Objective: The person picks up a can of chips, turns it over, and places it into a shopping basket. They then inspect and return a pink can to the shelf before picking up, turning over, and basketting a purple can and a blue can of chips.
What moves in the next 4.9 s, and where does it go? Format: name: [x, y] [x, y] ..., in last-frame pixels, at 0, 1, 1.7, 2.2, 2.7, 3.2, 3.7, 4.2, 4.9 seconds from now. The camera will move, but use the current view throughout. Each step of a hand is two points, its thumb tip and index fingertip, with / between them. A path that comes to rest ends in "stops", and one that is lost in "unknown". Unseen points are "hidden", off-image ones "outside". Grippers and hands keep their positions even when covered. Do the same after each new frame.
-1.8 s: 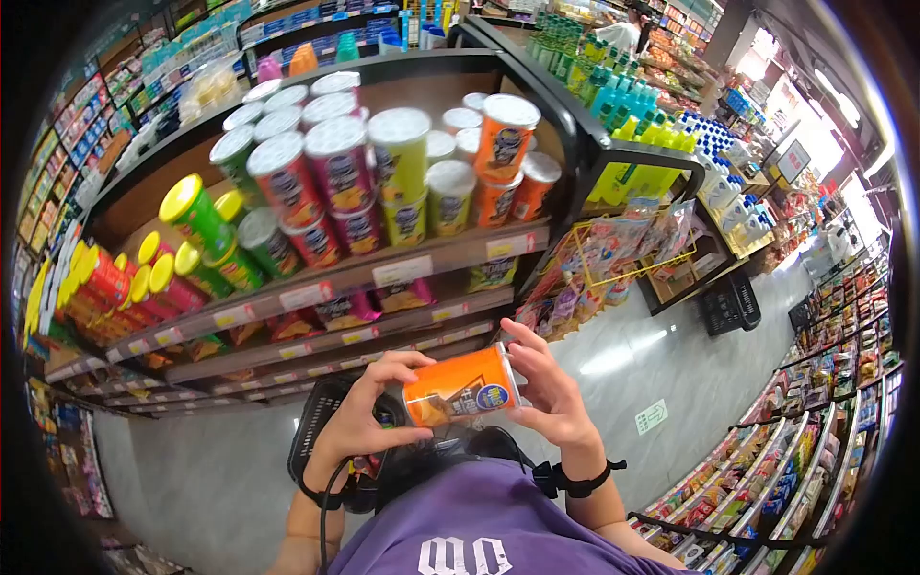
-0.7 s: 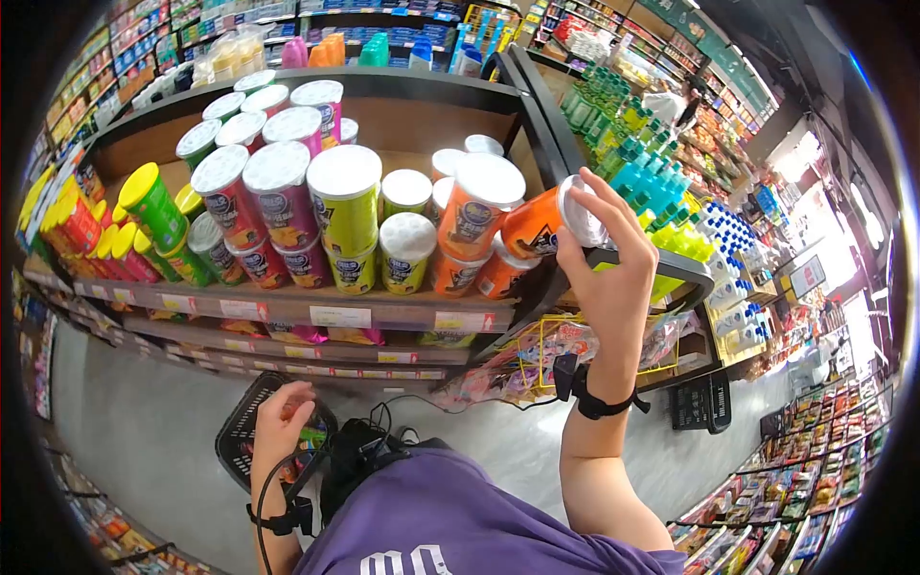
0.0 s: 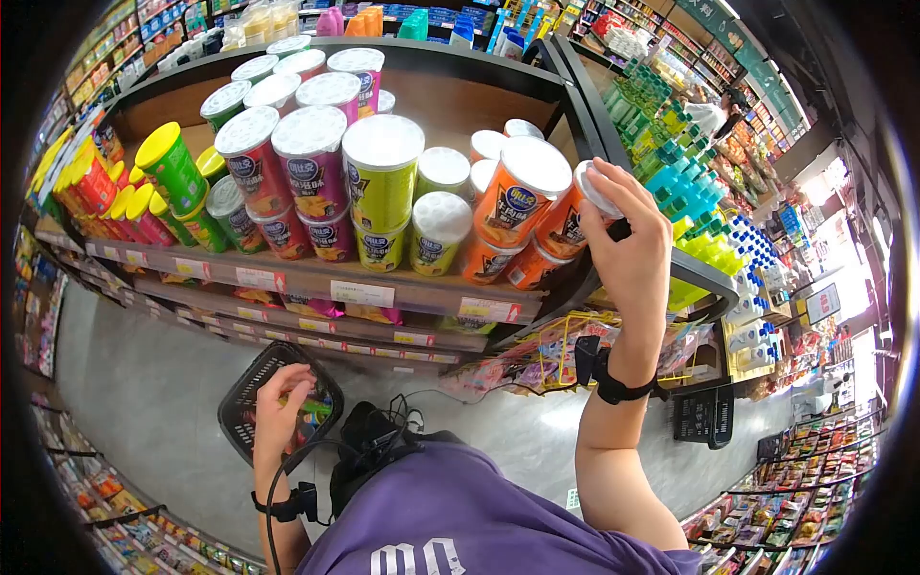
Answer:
orange chip can with white lid: hidden [268, 443] [277, 443] [282, 443] [284, 447] [288, 445] [279, 448] [257, 437] [182, 395]
left hand: [307, 384]/[308, 370] [270, 478]/[273, 482] [272, 438]/[274, 436] [290, 435]/[290, 431] [296, 446]/[294, 442] [300, 440]/[297, 431] [284, 450]/[283, 444] [260, 432]/[255, 434] [163, 402]/[171, 393]
right hand: [594, 204]/[596, 174] [322, 386]/[311, 375] [391, 453]/[396, 451] [429, 472]/[444, 471] [418, 453]/[427, 454] [428, 456]/[431, 455] [388, 457]/[391, 457] [335, 443]/[343, 443] [268, 426]/[270, 408]

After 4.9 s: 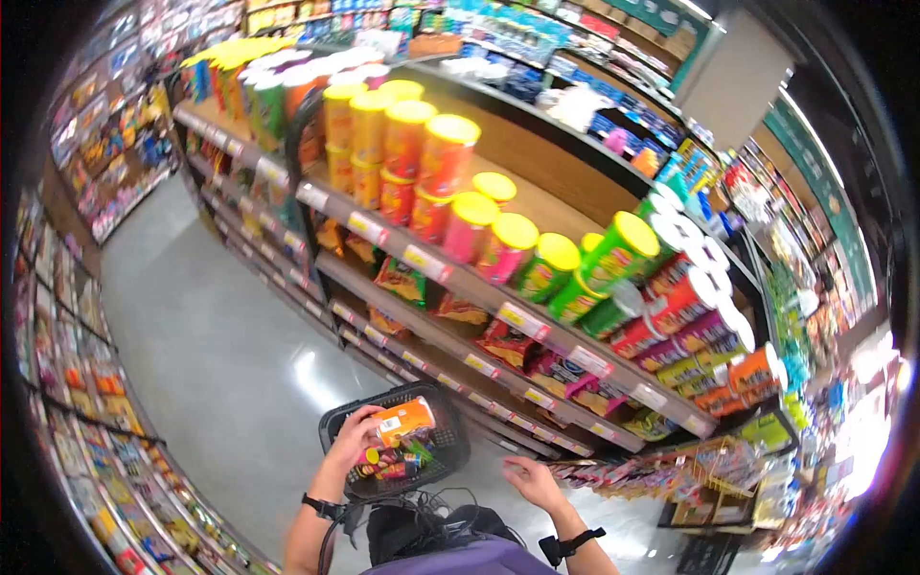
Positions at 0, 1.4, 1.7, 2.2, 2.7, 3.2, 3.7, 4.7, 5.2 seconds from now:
orange chip can with white lid: [402, 420] [608, 539] [627, 533] [660, 491] [686, 453] [693, 436] [672, 448] [593, 558] [597, 565]
left hand: [377, 420]/[384, 412] [595, 538]/[591, 524] [622, 542]/[615, 527] [657, 512]/[652, 476] [665, 479]/[684, 429] [679, 454]/[687, 414] [670, 449]/[663, 420] outside/[591, 553] outside/[584, 549]
right hand: [505, 475]/[506, 460] [633, 560]/[643, 516] [648, 550]/[663, 509] [678, 507]/[693, 477] [706, 471]/[714, 450] [706, 459]/[719, 420] [684, 474]/[694, 436] [613, 573]/[616, 540] outside/[637, 551]

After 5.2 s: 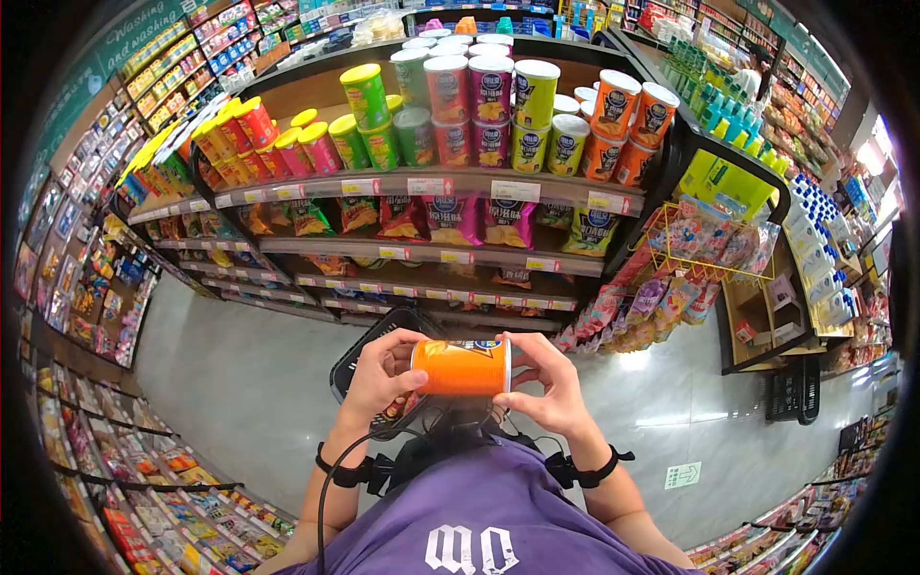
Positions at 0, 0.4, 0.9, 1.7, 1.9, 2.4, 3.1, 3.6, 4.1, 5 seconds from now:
orange chip can with white lid: [461, 367] [521, 337] [557, 317] [509, 331] [493, 322] [451, 265] [470, 240] [488, 229] [522, 225] [509, 228]
left hand: [426, 373]/[428, 344] [487, 302]/[495, 327] [529, 316]/[534, 289] [476, 355]/[490, 304] [457, 346]/[471, 298] [431, 291]/[439, 232] [432, 275]/[463, 233] [458, 248]/[483, 231] [505, 246]/[519, 224] [497, 239]/[513, 219]
right hand: [496, 401]/[504, 336] [560, 376]/[567, 321] [574, 357]/[601, 301] [535, 352]/[537, 323] [524, 334]/[519, 318] [483, 267]/[472, 263] [487, 228]/[495, 213] [518, 209]/[514, 197] [549, 216]/[546, 202] [601, 72]/[619, 65]

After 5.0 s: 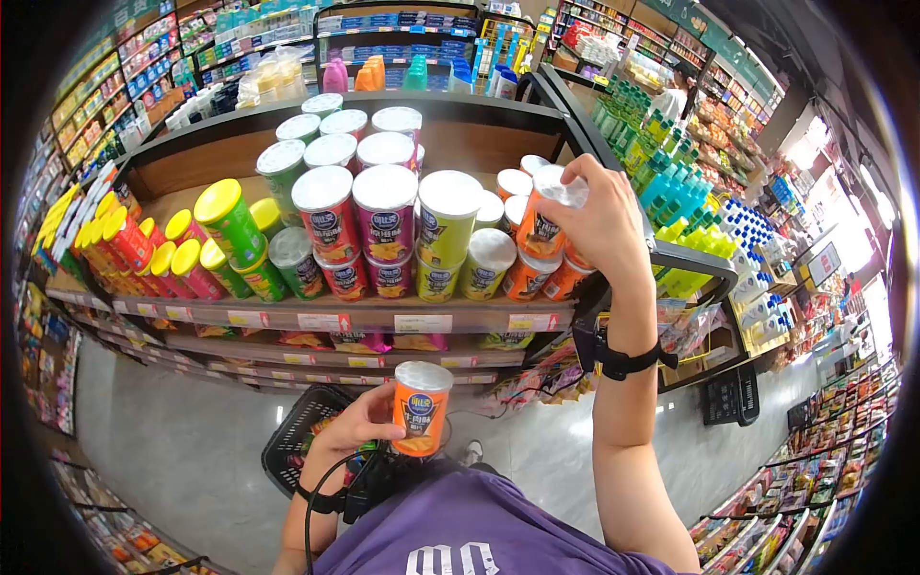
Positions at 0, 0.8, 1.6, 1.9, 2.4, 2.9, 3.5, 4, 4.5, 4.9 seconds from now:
orange chip can with white lid: [420, 410] [412, 412] [440, 410] [453, 415] [445, 402] [556, 278] [552, 222] stops
orange chip can with white lid: [548, 214] [535, 184] stops
left hand: [408, 437]/[423, 385] [395, 439]/[403, 393] [431, 429]/[442, 380] [445, 451]/[455, 381] [443, 437]/[443, 375] [405, 420]/[407, 367] [364, 422]/[368, 394] [351, 415]/[359, 392] [272, 376]/[277, 364] [247, 439]/[254, 434]
right hand: [546, 201]/[572, 185] [526, 169]/[553, 149] [497, 388]/[496, 357] [485, 438]/[486, 373] [480, 434]/[478, 373] [564, 295]/[582, 259] [547, 218]/[560, 193] [547, 216]/[558, 191] [549, 290]/[557, 283] [469, 379]/[466, 377]

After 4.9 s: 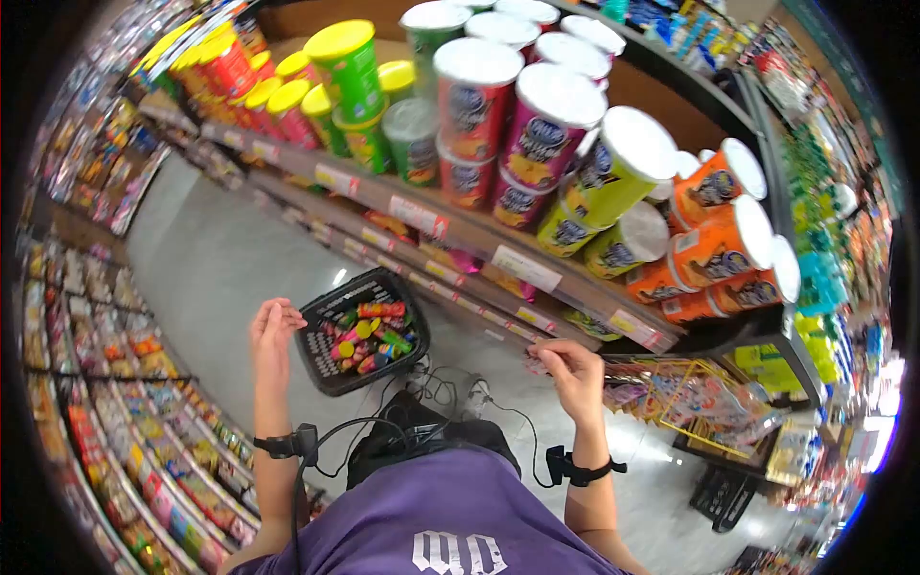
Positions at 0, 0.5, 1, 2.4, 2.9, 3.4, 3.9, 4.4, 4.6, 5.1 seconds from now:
pink chip can with yellow lid: [341, 351] [341, 351] [341, 351] [341, 351] [333, 352] [293, 354] [197, 396] [190, 417] [186, 413] [183, 413]
left hand: [276, 305]/[287, 302] [303, 471]/[308, 475] [308, 525]/[314, 523] [309, 551]/[315, 557] [297, 537]/[303, 541] [211, 446]/[215, 444] [167, 414]/[167, 399] [175, 429]/[177, 406] stops
right hand: [542, 354]/[539, 349] [495, 396]/[498, 396] [443, 406]/[446, 405] [337, 352]/[345, 342] [329, 356]/[341, 341] [294, 355]/[298, 337] [195, 400]/[198, 379] [187, 423]/[191, 399] [185, 431]/[185, 397] [185, 426]/[179, 394]

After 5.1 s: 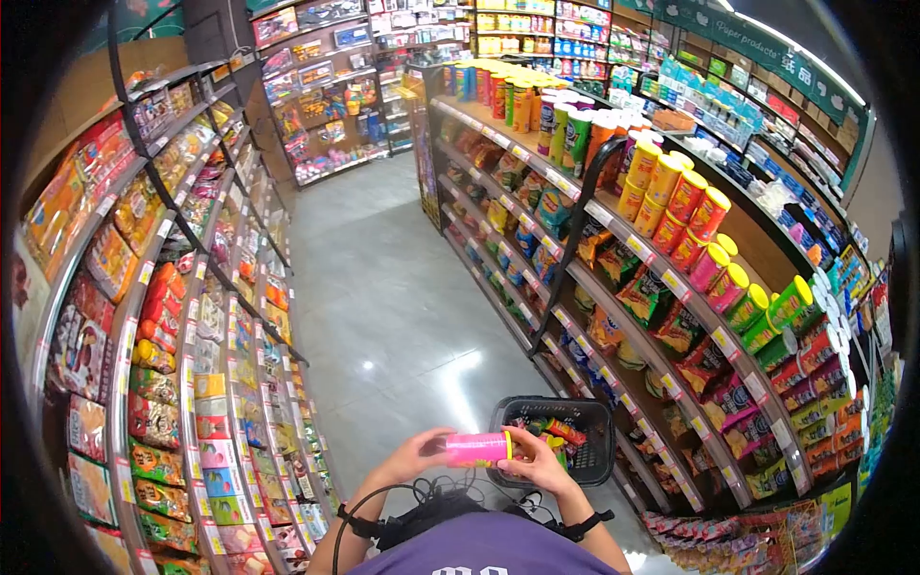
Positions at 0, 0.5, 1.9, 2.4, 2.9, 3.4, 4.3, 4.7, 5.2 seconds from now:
pink chip can with yellow lid: [479, 448] [480, 453] [615, 427] [656, 381] [647, 335] [668, 344] [660, 361] [660, 368] [659, 374]
left hand: [452, 458]/[455, 434] [455, 460]/[456, 437] [596, 433]/[589, 415] [634, 397]/[629, 374] [619, 332]/[624, 325] [639, 351]/[647, 335] [637, 369]/[642, 340] [632, 380]/[649, 343] [630, 384]/[648, 346]
right hand: [499, 467]/[502, 430] [503, 467]/[503, 433] [648, 441]/[646, 410] [692, 380]/[679, 356] [665, 358]/[666, 333] [701, 351]/[691, 334] [697, 363]/[690, 352] [694, 371]/[695, 362] [693, 378]/[694, 367]

